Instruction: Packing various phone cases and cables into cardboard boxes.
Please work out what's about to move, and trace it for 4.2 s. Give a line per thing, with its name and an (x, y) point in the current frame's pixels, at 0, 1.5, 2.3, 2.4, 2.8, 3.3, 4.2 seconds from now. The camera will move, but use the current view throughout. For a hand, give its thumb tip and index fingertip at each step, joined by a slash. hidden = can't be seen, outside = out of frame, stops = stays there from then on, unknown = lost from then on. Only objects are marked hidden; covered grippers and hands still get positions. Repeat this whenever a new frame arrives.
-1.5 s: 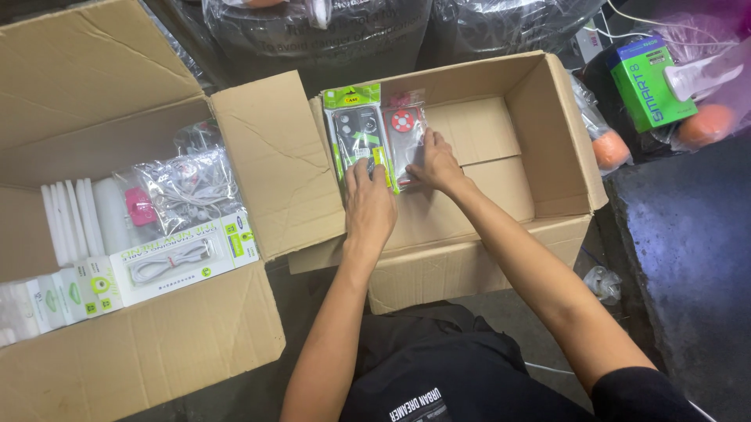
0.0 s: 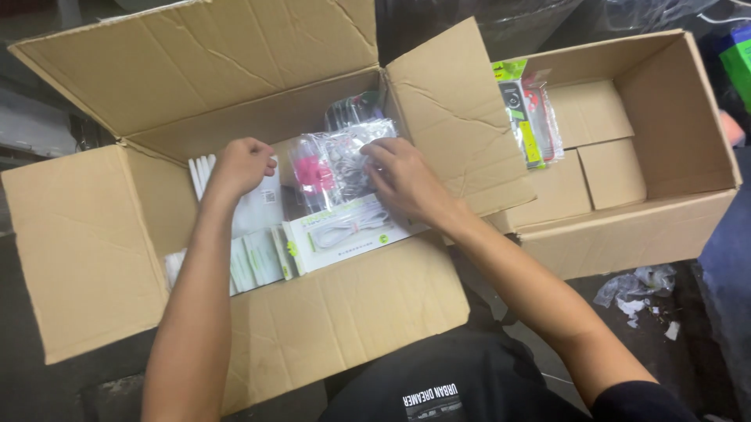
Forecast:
bunch of clear bags with white earphones and pink pieces: (343, 168) (338, 157) (314, 123) (308, 120) (299, 132) (310, 130) (316, 130)
stack of white foam packets: (229, 193) (229, 193) (229, 193) (229, 193) (229, 193) (232, 193) (286, 178)
left hand: (264, 150)/(272, 152) (346, 164)/(345, 151) (287, 138)/(290, 128) (277, 140)/(280, 127) (281, 154)/(280, 129) (230, 185)/(194, 177) (285, 193)/(271, 201)
right hand: (368, 169)/(364, 151) (353, 172)/(358, 143) (381, 104)/(396, 69) (388, 94)/(380, 81) (326, 139)/(335, 103) (335, 133)/(342, 100) (343, 134)/(346, 102)

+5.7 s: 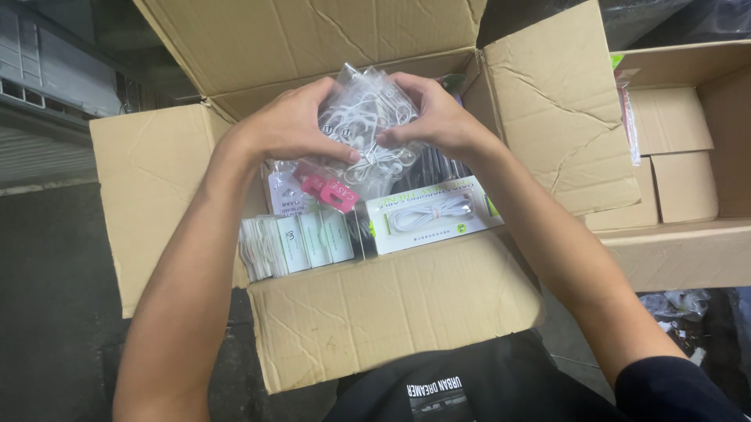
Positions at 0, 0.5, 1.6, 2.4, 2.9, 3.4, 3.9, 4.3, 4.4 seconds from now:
bunch of clear bags with white earphones and pink pieces: (356, 135) (288, 145) (307, 172) (327, 178) stops
black phone case: hidden hidden hidden (409, 147) (412, 142) (402, 143) (387, 111) (413, 82) (423, 84)
clear plastic case sleeve with orange label: hidden hidden hidden (409, 141) (411, 138) (402, 137) (389, 99) (412, 72) (422, 74)
left hand: (351, 163)/(343, 101) (296, 150)/(274, 104) (313, 163)/(256, 117) (414, 150)/(397, 152) (415, 150)/(406, 157) (406, 150)/(389, 156) (373, 108)/(358, 103) (390, 75)/(398, 80) (391, 71)/(403, 87)
right hand: (383, 144)/(367, 98) (382, 118)/(388, 87) (406, 165)/(405, 155) (435, 156)/(427, 146) (442, 157)/(421, 150) (437, 156)/(424, 148) (417, 138)/(422, 107) (435, 115)/(428, 85) (444, 119)/(439, 89)

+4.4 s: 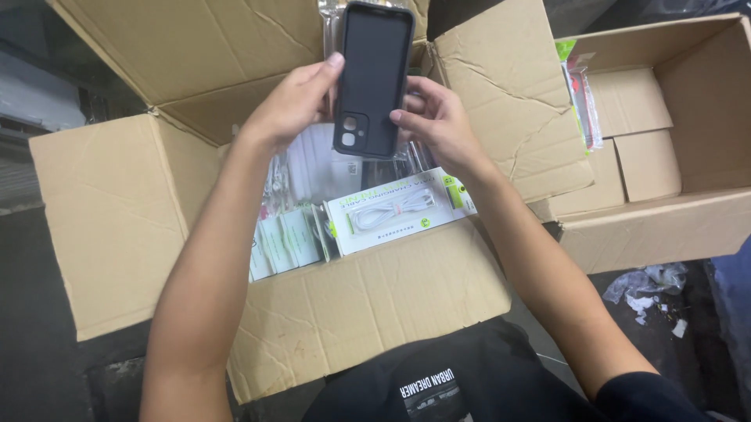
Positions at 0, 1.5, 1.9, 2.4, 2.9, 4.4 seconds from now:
black phone case: (372, 81) (422, 109) (434, 102) (452, 100) (455, 116) (449, 130)
clear plastic case sleeve with orange label: (370, 71) (416, 98) (427, 93) (447, 88) (444, 92) (510, 94)
white foam packet with QR label: hidden (349, 185) (354, 161) (336, 106) (414, 117) (439, 128)
left hand: (339, 69)/(354, 85) (358, 154)/(367, 132) (346, 135)/(359, 120) (308, 119)/(299, 98) (395, 168)/(373, 146) (428, 174)/(415, 160)
right hand: (394, 115)/(388, 85) (442, 132)/(438, 105) (454, 130)/(450, 99) (472, 130)/(467, 94) (469, 148)/(460, 114) (539, 118)/(538, 106)

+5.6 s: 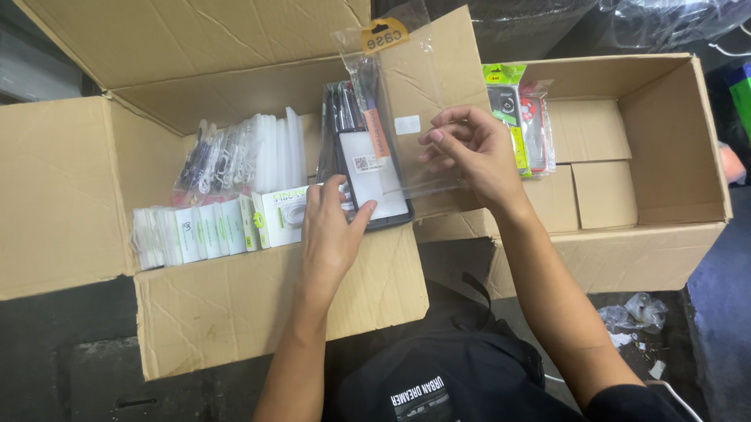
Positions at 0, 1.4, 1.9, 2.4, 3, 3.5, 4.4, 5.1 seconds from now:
clear plastic case sleeve with orange label: (399, 105) (415, 88) (438, 94) (434, 163) (434, 120) (423, 102) (427, 144) (434, 125)
left hand: (371, 205)/(342, 178) (367, 173)/(351, 148) (374, 161)/(364, 153) (386, 157)/(379, 150) (346, 150)/(349, 148) (359, 156)/(360, 151) (338, 163)/(340, 164) (382, 171)/(373, 154)
right hand: (438, 132)/(437, 122) (436, 122)/(437, 123) (407, 152)/(407, 150) (415, 154)/(416, 149) (449, 136)/(441, 185) (421, 168)/(446, 99) (435, 170)/(416, 106) (439, 159)/(429, 80)

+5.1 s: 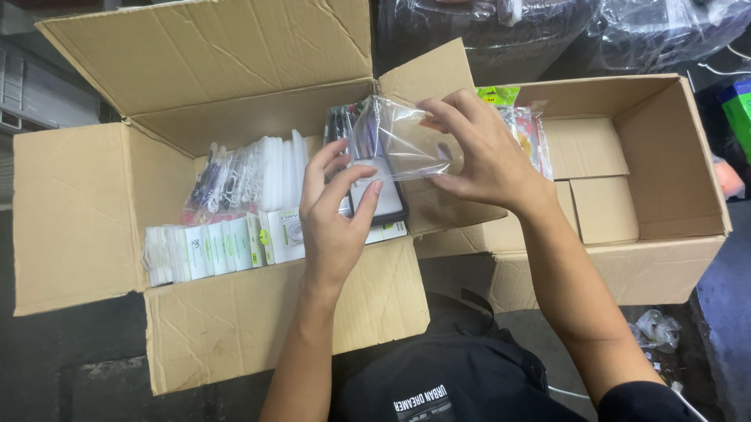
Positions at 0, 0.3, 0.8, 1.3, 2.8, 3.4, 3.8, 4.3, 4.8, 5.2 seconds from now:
black phone case: (377, 191) (377, 191) (377, 191) (377, 191) (377, 191) (377, 191) (377, 191) (373, 185) (366, 180) (297, 147)
clear plastic case sleeve with orange label: (428, 143) (428, 144) (430, 150) (428, 155) (442, 155) (441, 157) (450, 150) (445, 138) (446, 144) (447, 147)
white foam packet with QR label: (375, 188) (375, 188) (375, 188) (375, 188) (375, 188) (375, 188) (375, 188) (372, 184) (365, 177) (295, 145)
left hand: (380, 188)/(371, 171) (366, 177)/(361, 167) (376, 183)/(371, 171) (379, 187)/(387, 180) (375, 161)/(378, 152) (389, 171)/(385, 149) (390, 172)/(391, 168) (354, 172)/(339, 161) (357, 164)/(331, 143) (282, 157)/(242, 131)
right hand: (435, 175)/(421, 102) (428, 179)/(420, 105) (443, 183)/(422, 109) (419, 190)/(401, 116) (428, 185)/(413, 124) (425, 183)/(413, 119) (438, 174)/(427, 109) (440, 174)/(443, 98) (438, 181)/(440, 104) (430, 189)/(430, 110)

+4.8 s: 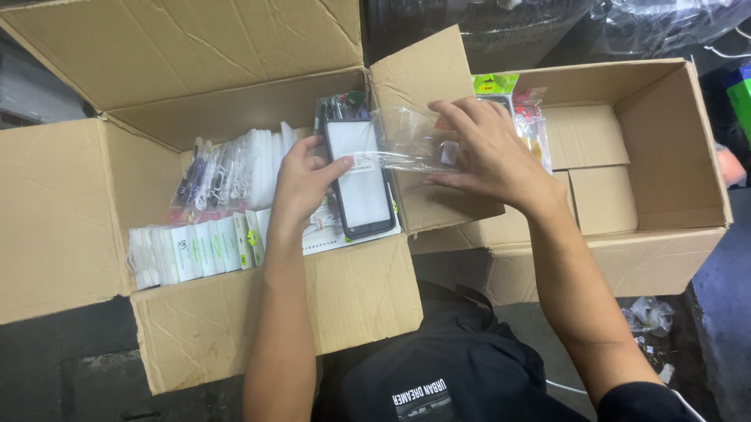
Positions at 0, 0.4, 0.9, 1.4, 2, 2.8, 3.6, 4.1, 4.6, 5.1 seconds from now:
black phone case: (359, 178) (284, 149) (286, 153) (279, 141) (303, 151) (332, 162) (393, 163) (410, 163) (422, 165) (390, 196)
clear plastic case sleeve with orange label: (440, 143) (441, 147) (442, 161) (439, 167) (441, 164) (431, 168) (426, 164) (426, 164) (428, 167) (390, 201)
white foam packet with QR label: (358, 175) (282, 146) (283, 151) (278, 139) (301, 150) (330, 162) (391, 163) (409, 163) (422, 164) (389, 195)
left hand: (348, 163)/(321, 140) (269, 160)/(225, 133) (261, 168)/(187, 128) (267, 161)/(187, 134) (287, 173)/(216, 159) (319, 182)/(254, 162) (358, 187)/(331, 167) (379, 190)/(358, 173) (378, 185)/(360, 162) (348, 160)/(301, 121)
right hand: (431, 181)/(433, 102) (424, 190)/(422, 109) (436, 186)/(407, 122) (422, 195)/(401, 128) (402, 198)/(401, 121) (387, 210)/(390, 129) (375, 197)/(379, 124) (374, 192)/(379, 124) (375, 188)/(383, 110) (399, 148)/(393, 129)

